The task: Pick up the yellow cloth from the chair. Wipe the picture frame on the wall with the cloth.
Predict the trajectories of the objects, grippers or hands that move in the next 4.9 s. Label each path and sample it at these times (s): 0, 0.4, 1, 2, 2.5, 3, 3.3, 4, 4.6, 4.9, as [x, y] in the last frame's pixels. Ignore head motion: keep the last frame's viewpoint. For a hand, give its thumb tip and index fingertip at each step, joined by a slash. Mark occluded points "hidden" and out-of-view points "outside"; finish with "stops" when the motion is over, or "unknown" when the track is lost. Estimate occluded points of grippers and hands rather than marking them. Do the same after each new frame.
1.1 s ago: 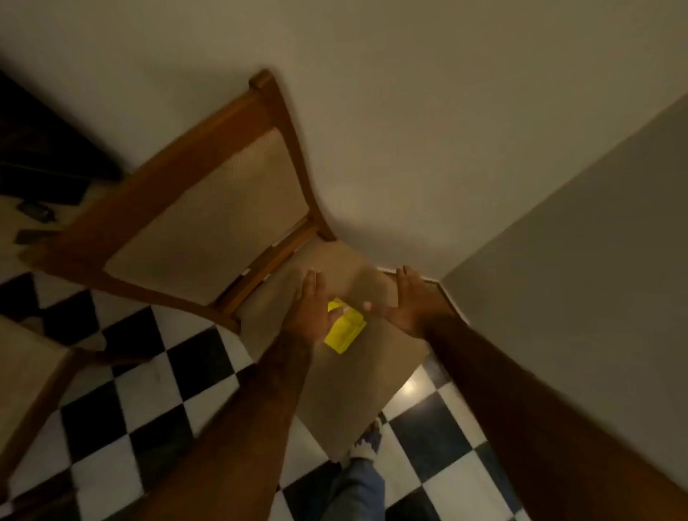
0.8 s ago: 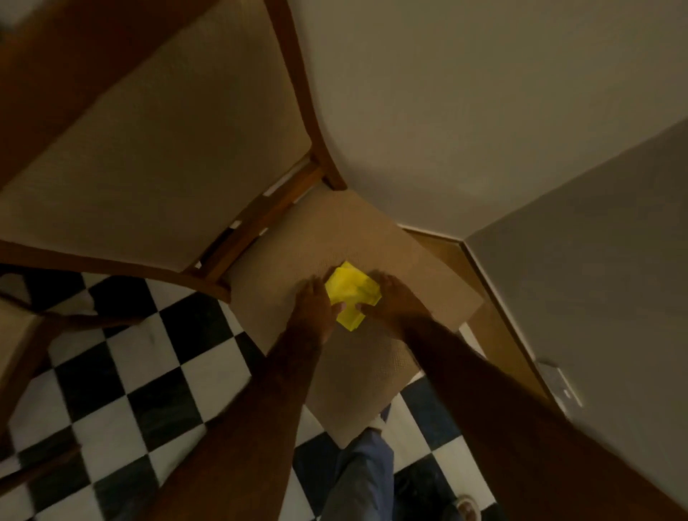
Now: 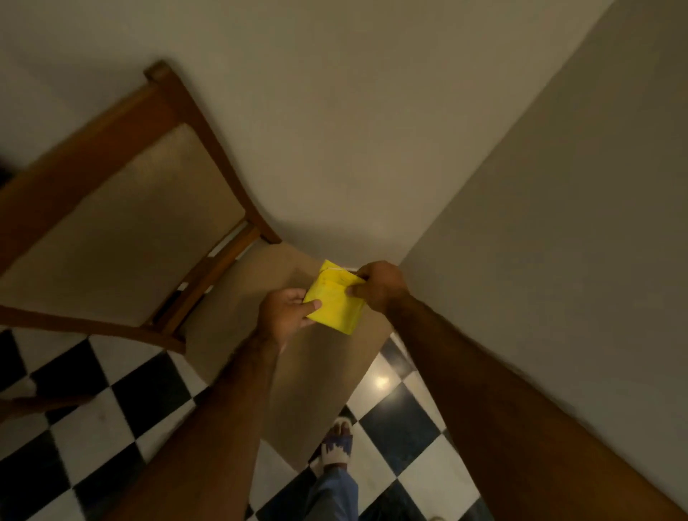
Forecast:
folded yellow cloth: [337, 298] [471, 218] hidden hidden hidden hidden hidden hidden hidden hidden
left hand: [320, 302]/[315, 296] [430, 223]/[419, 210] unknown
right hand: [353, 290]/[360, 284] [502, 209]/[506, 199] unknown

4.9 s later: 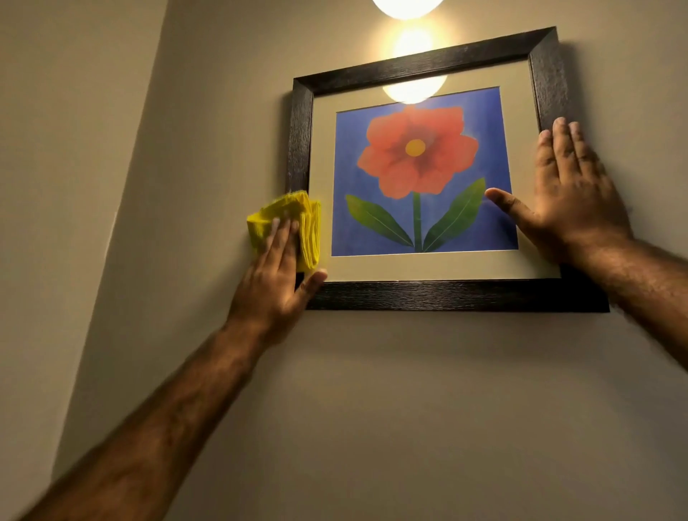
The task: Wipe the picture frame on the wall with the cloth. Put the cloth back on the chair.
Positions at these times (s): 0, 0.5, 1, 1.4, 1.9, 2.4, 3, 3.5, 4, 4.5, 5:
folded yellow cloth: [286, 229] [291, 151] [289, 180] [283, 246] [290, 168] [298, 205] [287, 206] [287, 208] [178, 247] outside outside
left hand: [319, 270]/[290, 222] [328, 172]/[296, 139] [327, 210]/[293, 170] [320, 288]/[289, 234] [332, 197]/[294, 162] [286, 204]/[290, 186] [288, 208]/[267, 203] [281, 206]/[262, 191] [158, 244]/[155, 232] outside outside
right hand: [492, 190]/[555, 129] [492, 188]/[555, 128] [492, 189]/[555, 128] [494, 189]/[556, 129] [494, 188]/[556, 129] [494, 189]/[557, 129] [492, 190]/[556, 130] [430, 201]/[477, 138] [192, 271]/[217, 270] outside outside

